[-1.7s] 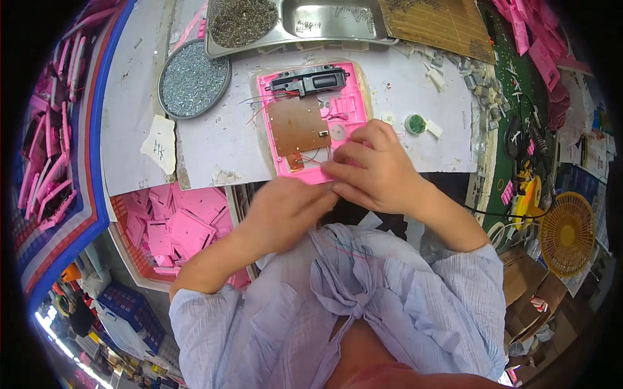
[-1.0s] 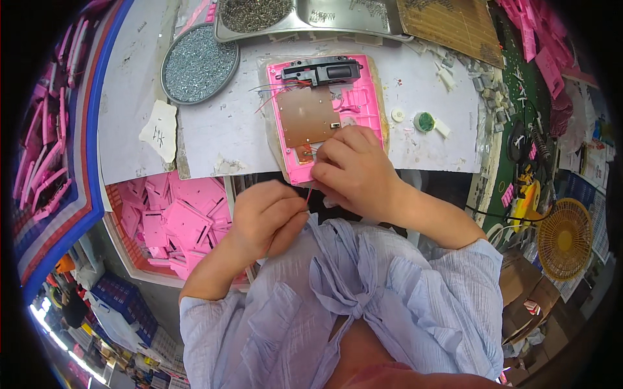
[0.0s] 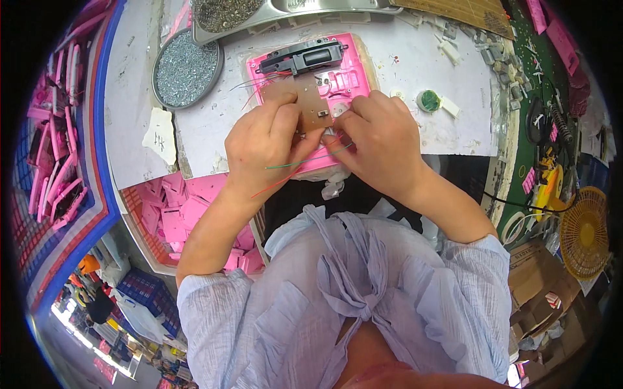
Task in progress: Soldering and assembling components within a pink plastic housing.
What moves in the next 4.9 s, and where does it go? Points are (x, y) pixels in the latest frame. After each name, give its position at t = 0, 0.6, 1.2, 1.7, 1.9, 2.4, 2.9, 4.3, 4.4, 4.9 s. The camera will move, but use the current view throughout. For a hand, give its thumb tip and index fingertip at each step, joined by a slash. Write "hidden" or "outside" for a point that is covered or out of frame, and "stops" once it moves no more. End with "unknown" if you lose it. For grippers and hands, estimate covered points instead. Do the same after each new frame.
thin red and green wires: (287, 171) (317, 121) (353, 118) (311, 145) (254, 203) (284, 201) (298, 153) (292, 164) (298, 159) (298, 178)
left hand: (315, 129)/(298, 108) (314, 131)/(294, 114) (319, 134)/(299, 110) (326, 192)/(332, 178) (282, 171)/(274, 174) (294, 182)/(290, 171) (299, 181)/(295, 172) (295, 178)/(291, 167) (294, 179)/(291, 167) (289, 80)/(290, 64)
right hand: (335, 140)/(347, 132) (352, 115)/(360, 112) (374, 123)/(384, 116) (344, 192)/(333, 147) (318, 175)/(310, 141) (308, 181)/(301, 153) unknown

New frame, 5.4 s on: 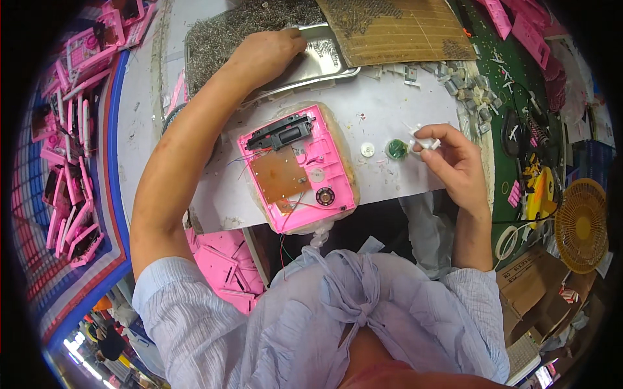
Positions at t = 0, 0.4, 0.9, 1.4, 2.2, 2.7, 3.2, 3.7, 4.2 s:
white plastic plunger: (424, 143) (399, 160) (384, 179) (355, 176) (399, 177) (398, 167) (347, 172) (325, 174) (321, 177)
metal coil spring: hidden hidden hidden (290, 143) (387, 182) (377, 166) (327, 173) (311, 176) hidden
left hand: (290, 48)/(296, 44) (295, 49)/(292, 44) (297, 50)/(299, 40) (278, 139)/(279, 126) (318, 181)/(316, 166) (325, 170)/(321, 162) (293, 170)/(290, 166) (300, 171)/(296, 169) (292, 170)/(290, 171)
right hand: (422, 151)/(418, 136) (398, 173)/(392, 155) (378, 188)/(373, 170) (362, 189)/(361, 166) (410, 185)/(391, 169) (409, 172)/(395, 155) (364, 178)/(358, 161) (343, 178)/(332, 163) (331, 182)/(323, 169)

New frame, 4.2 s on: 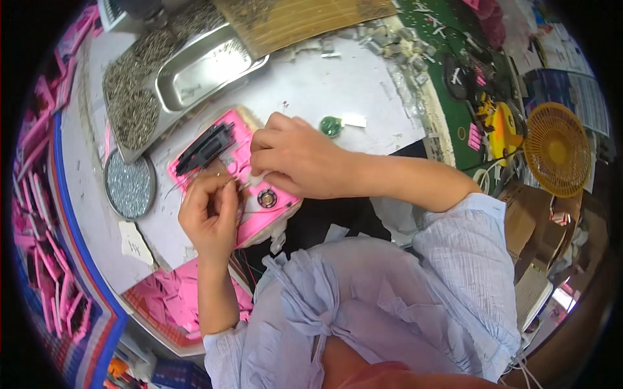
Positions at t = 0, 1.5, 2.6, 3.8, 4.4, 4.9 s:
small gray motor-like component: hidden (326, 148) (322, 148) (290, 55) (290, 49) (286, 47)
left hand: (229, 183)/(227, 185) (237, 27)/(242, 18) (262, 22)/(265, 16) (282, 33)/(281, 30) (285, 46)/(280, 42) (279, 26)/(263, 41)
right hand: (270, 183)/(258, 172) (342, 161)/(345, 147) (338, 161)/(339, 148) (303, 60)/(289, 45) (297, 52)/(279, 45) (293, 51)/(287, 42)

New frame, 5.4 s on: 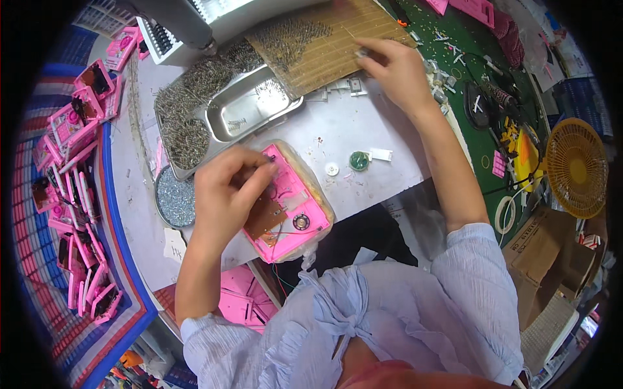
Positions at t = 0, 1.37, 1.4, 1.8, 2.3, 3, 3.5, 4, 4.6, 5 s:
small gray motor-like component: (361, 53) (310, 223) (309, 224) (310, 230) (310, 236) (310, 203) (292, 174) hidden hidden hidden
thin blue and yellow wires: hidden hidden hidden hidden hidden hidden (261, 200) (256, 201) (250, 207) (243, 209)
left hand: (264, 162)/(260, 170) (301, 239)/(290, 224) (302, 239)/(289, 224) (301, 240)/(290, 231) (298, 245)/(286, 238) (249, 208)/(238, 205) (267, 221)/(262, 219) (257, 219)/(251, 216) (250, 225)/(246, 216) (249, 216)/(241, 212)
right hand: (363, 60)/(360, 41) (313, 239)/(293, 211) (312, 239)/(292, 211) (312, 238)/(289, 214) (316, 242)/(298, 235) (319, 207)/(305, 199) (296, 180)/(291, 165) (271, 195)/(261, 191) (254, 193)/(248, 192) (260, 199)/(250, 197)

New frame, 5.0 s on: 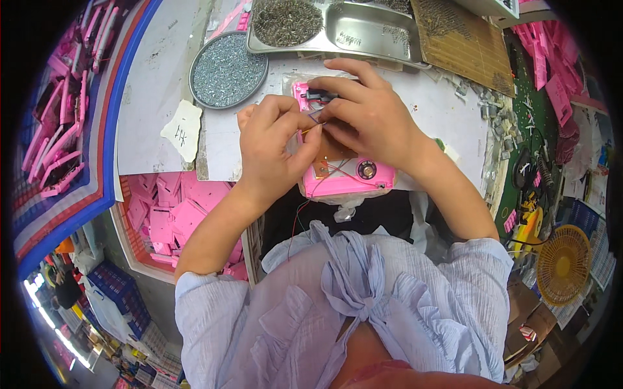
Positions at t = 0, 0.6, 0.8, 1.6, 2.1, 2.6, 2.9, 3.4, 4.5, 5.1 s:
black soldering iron: hidden hidden hidden hidden (442, 166) (434, 168) (429, 172) (453, 177) (440, 182) (434, 180)
thin blue and yellow wires: (313, 122) (382, 116) (379, 116) (380, 118) (385, 115) (386, 114) (386, 114) (386, 114) hidden hidden
left hand: (315, 134)/(313, 124) (368, 121)/(374, 110) (364, 120)/(365, 114) (359, 120)/(359, 117) (367, 124)/(367, 116) (366, 123)/(367, 115) (367, 123)/(368, 115) (367, 122)/(366, 114) (368, 132)/(371, 127) (366, 130)/(370, 122)
right hand: (335, 123)/(330, 114) (380, 124)/(388, 113) (425, 132)/(432, 118) (545, 250)/(545, 242) (431, 171)/(443, 158) (422, 174)/(434, 159) (417, 176)/(430, 165) (442, 181)/(458, 169) (425, 187)/(443, 173) (420, 185)/(437, 173)

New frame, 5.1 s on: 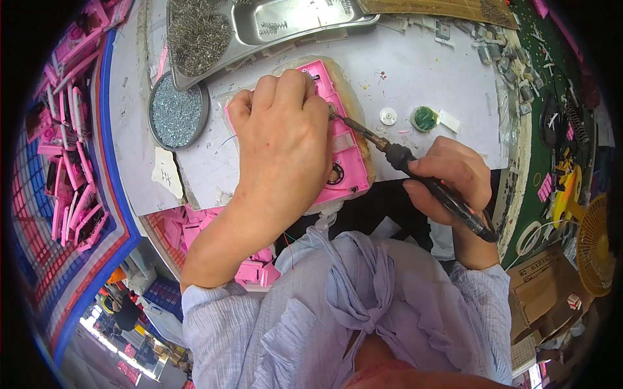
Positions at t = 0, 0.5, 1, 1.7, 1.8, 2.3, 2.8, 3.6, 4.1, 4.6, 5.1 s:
black soldering iron: (417, 171) (415, 170) (409, 171) (427, 165) (430, 166) (437, 160) (358, 96) (367, 88) (381, 155) (373, 158) (371, 160)
left hand: (318, 126)/(316, 118) (318, 124)/(316, 115) (317, 124)/(317, 117) (320, 123)/(316, 117) (320, 123)/(317, 117) (253, 149)/(242, 137) (279, 117)/(274, 117) (285, 129)/(276, 128) (279, 122)/(269, 124) stops
right hand: (402, 178)/(415, 163) (402, 177)/(412, 162) (398, 175)/(403, 167) (413, 172)/(425, 159) (414, 173)/(428, 158) (426, 167)/(439, 151) (333, 133)/(327, 76) (338, 115)/(335, 73) (369, 160)/(366, 134) (360, 159)/(354, 141) (364, 159)/(353, 150)

